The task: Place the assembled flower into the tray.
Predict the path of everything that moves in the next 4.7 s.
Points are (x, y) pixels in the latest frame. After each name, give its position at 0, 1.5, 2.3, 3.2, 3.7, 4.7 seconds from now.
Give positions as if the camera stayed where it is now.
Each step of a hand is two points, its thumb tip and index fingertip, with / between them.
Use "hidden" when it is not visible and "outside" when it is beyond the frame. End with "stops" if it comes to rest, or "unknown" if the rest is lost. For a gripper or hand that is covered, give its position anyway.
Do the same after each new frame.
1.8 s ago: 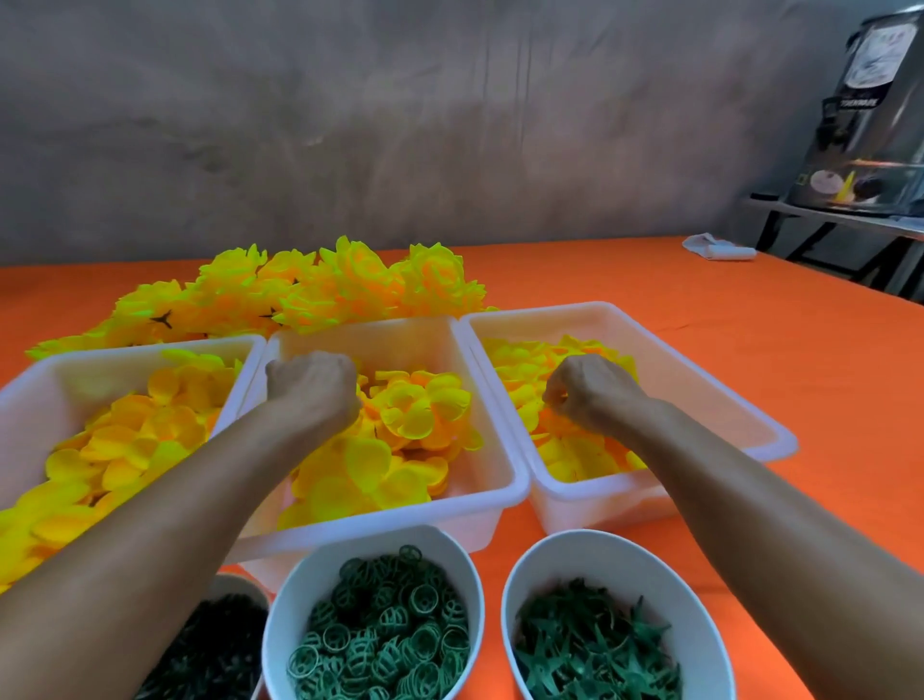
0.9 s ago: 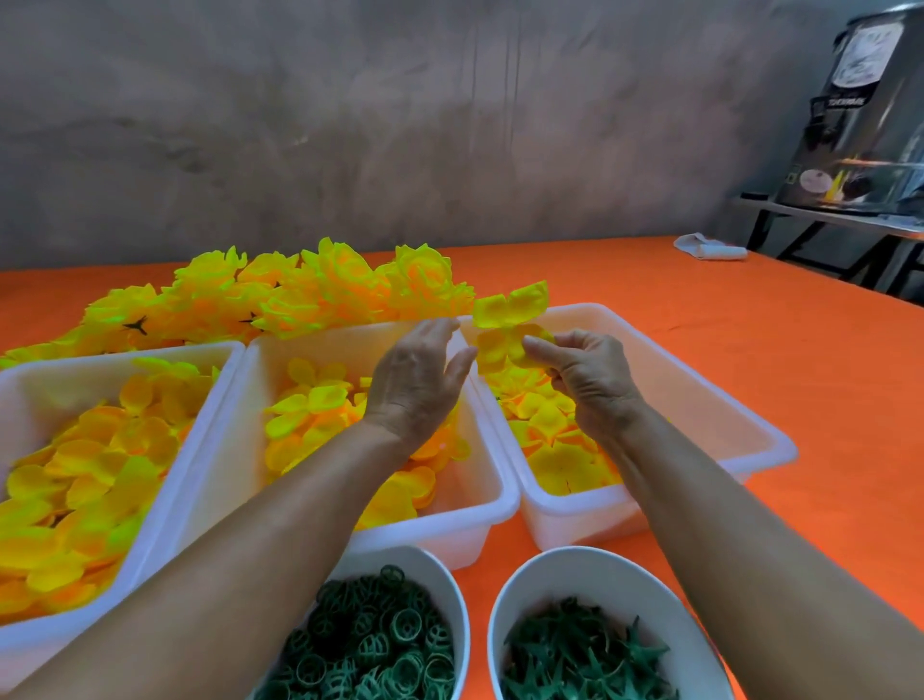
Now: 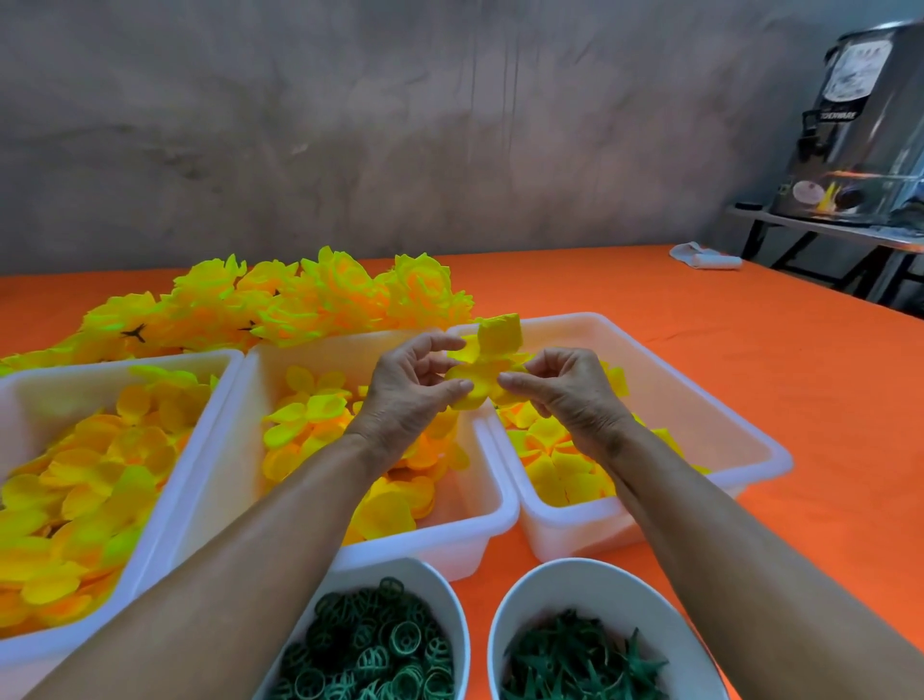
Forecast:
yellow fabric petal piece: (488, 361) (471, 353) (466, 363) (400, 341) (436, 353) (478, 354)
yellow fabric petal piece: hidden hidden (531, 348) (535, 342) (542, 384) hidden
left hand: (474, 385)/(469, 343) (465, 355)/(473, 354) (461, 348)/(459, 358) (409, 347)/(412, 347) (429, 334)/(435, 348) (468, 361)/(479, 350)
right hand: (496, 379)/(525, 379) (462, 382)/(506, 393) (516, 343)/(520, 348) (542, 350)/(547, 343) (519, 374)/(537, 365) (485, 369)/(493, 372)

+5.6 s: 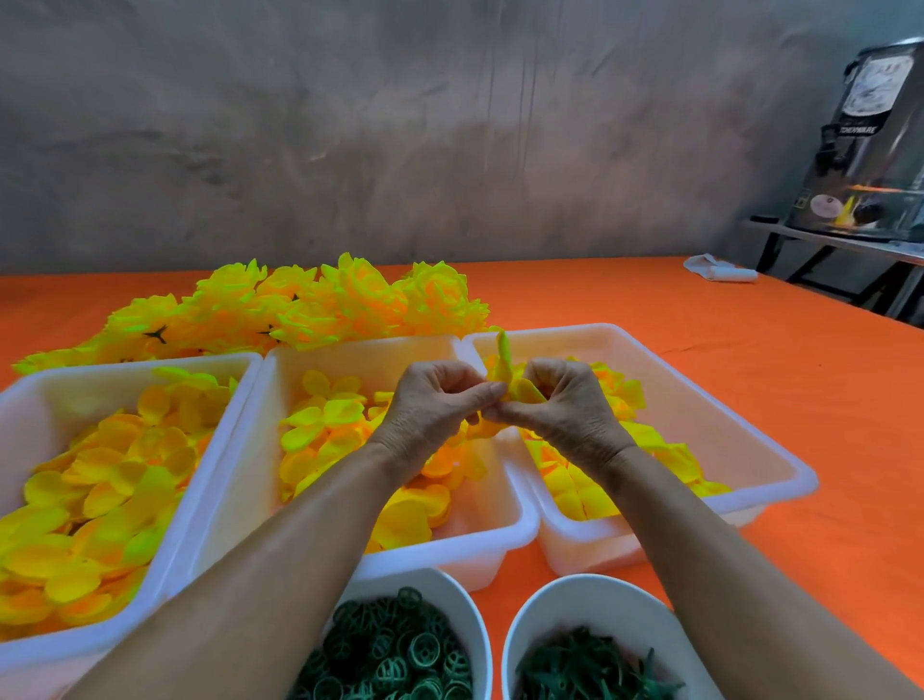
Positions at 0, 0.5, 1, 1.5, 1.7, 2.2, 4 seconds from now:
yellow fabric petal piece: (502, 381) (505, 370) (500, 370) (508, 365) (502, 372) (496, 383) (484, 369)
left hand: (502, 385)/(494, 401) (503, 369)/(493, 382) (503, 384)/(495, 381) (485, 375)/(481, 383) (491, 380)/(466, 393) (515, 410)/(496, 415) (471, 357)/(468, 345)
right hand: (481, 413)/(534, 407) (499, 378)/(517, 388) (510, 360)/(507, 385) (519, 361)/(521, 374) (509, 367)/(510, 378) (492, 392)/(501, 396) (580, 340)/(575, 350)

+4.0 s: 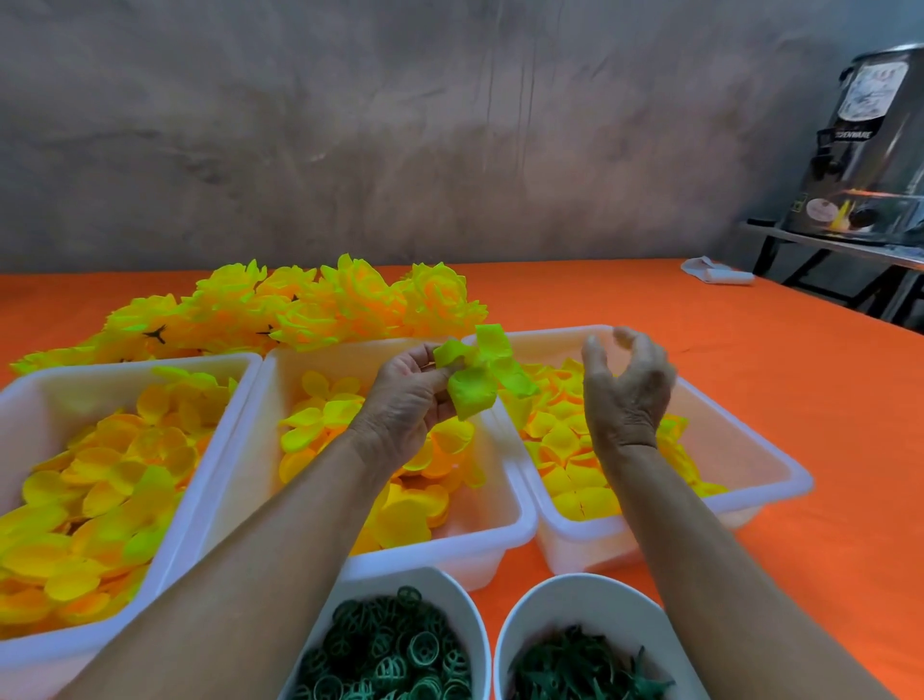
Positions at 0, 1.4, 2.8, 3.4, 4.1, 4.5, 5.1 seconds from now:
yellow fabric petal piece: hidden hidden (607, 397) (549, 387) (553, 400) (552, 406) (570, 398)
left hand: (470, 358)/(468, 346) (430, 313)/(436, 345) (523, 370)/(514, 391) (538, 390)/(529, 372) (543, 400)/(525, 367) (548, 384)/(537, 381) (582, 436)/(540, 378)
right hand: (579, 341)/(574, 351) (566, 423)/(570, 409) (609, 402)/(625, 388) (551, 380)/(548, 383) (543, 386)/(559, 390) (532, 391)/(575, 402) (555, 365)/(582, 382)

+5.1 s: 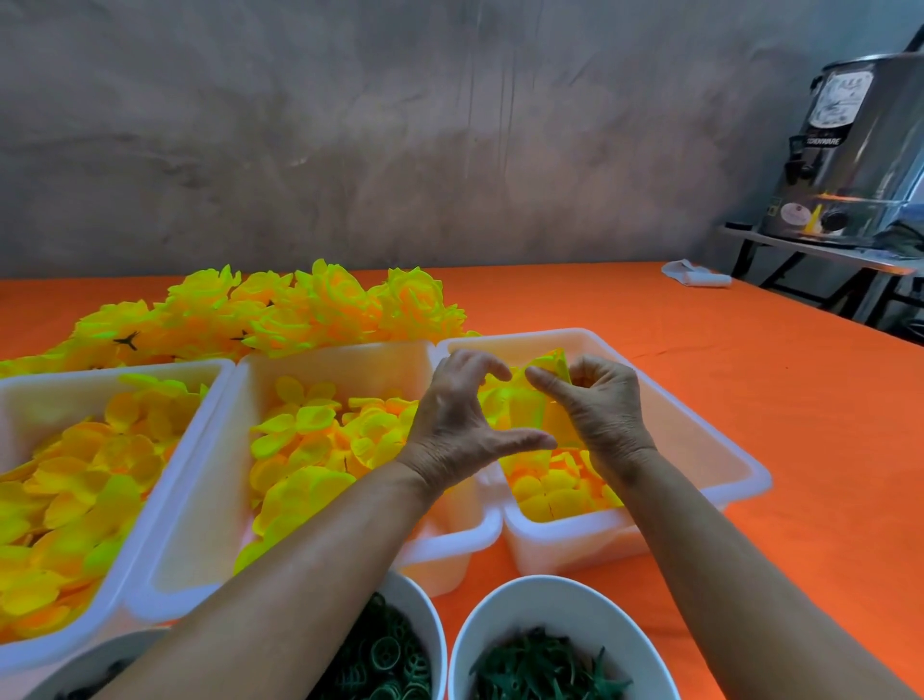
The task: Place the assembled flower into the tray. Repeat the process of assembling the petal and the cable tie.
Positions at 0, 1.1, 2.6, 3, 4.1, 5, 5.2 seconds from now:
yellow fabric petal piece: (539, 401) (558, 385) (523, 407) (509, 420) hidden hidden hidden
left hand: (548, 439)/(508, 382) (435, 341)/(445, 339) (473, 337)/(474, 362) (388, 349)/(396, 382) outside outside outside
right hand: (524, 369)/(550, 385) (545, 352)/(554, 377) (531, 402)/(542, 409) (515, 419)/(521, 410) outside outside outside

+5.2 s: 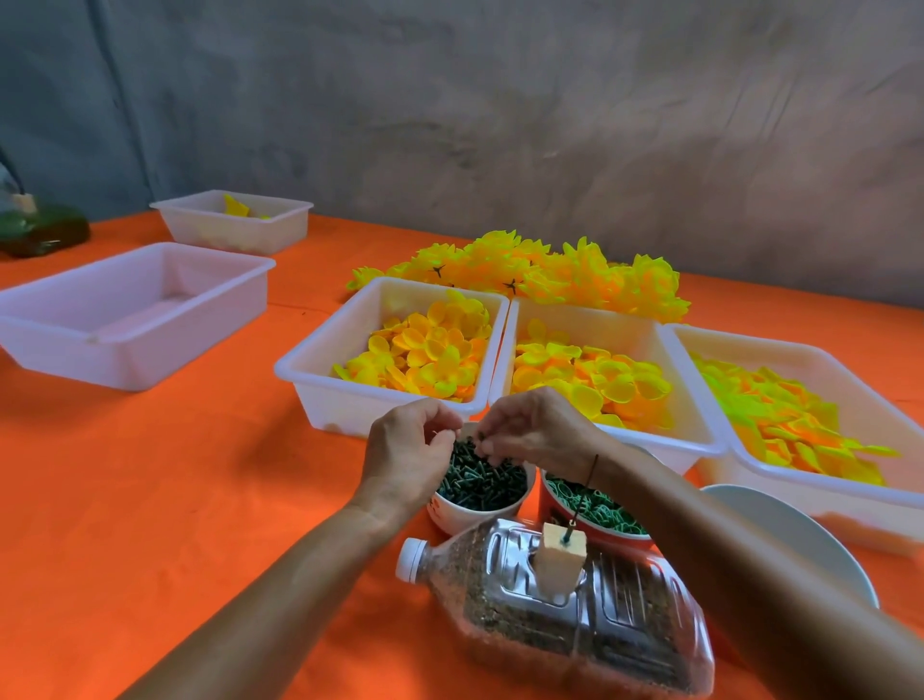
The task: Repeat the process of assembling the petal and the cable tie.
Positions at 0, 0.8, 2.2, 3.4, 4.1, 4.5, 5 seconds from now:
small dark green plastic stem piece: (472, 440) (598, 392) (609, 440) (605, 441) (597, 445) (597, 456) (603, 434)
left hand: (445, 430)/(463, 428) (612, 450)/(601, 438) (624, 474)/(610, 453) (633, 469)/(617, 459) (607, 463)/(610, 463) (615, 463)/(609, 456) (622, 463)/(614, 458)
right hand: (480, 449)/(477, 444) (600, 406)/(586, 401) (609, 460)/(595, 461) (599, 459)/(589, 449) (598, 444)/(583, 444) (604, 455)/(592, 458) (585, 448)/(590, 450)

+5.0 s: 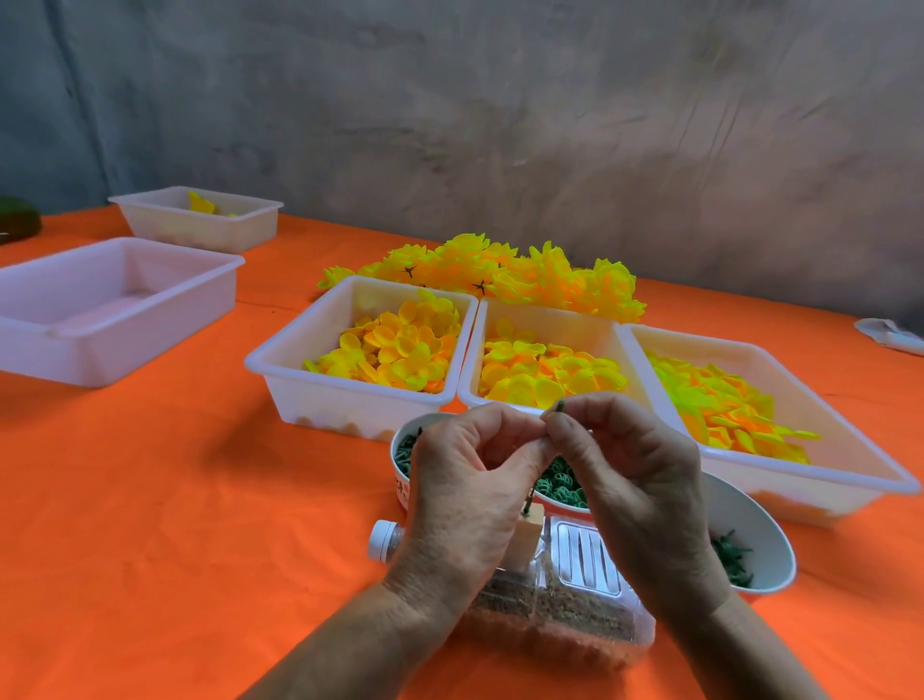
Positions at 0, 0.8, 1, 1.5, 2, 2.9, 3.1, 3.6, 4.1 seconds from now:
small dark green plastic stem piece: (556, 410) (550, 406) (551, 409) (555, 417) (561, 421) (547, 426) stops
left hand: (573, 435)/(566, 431) (568, 423)/(553, 418) (595, 396)/(566, 402) (570, 400)/(561, 410) (569, 403)/(570, 408) (557, 407)/(562, 409) (562, 408)/(564, 409) (551, 407)/(557, 413) (547, 404)/(544, 407)
right hand: (541, 423)/(545, 425) (541, 417)/(537, 415) (543, 414)/(540, 417) (535, 452)/(542, 446) (534, 443)/(531, 435) (535, 441)/(533, 440) (535, 440)/(535, 441) (534, 440)/(531, 441) (532, 441)/(538, 446)

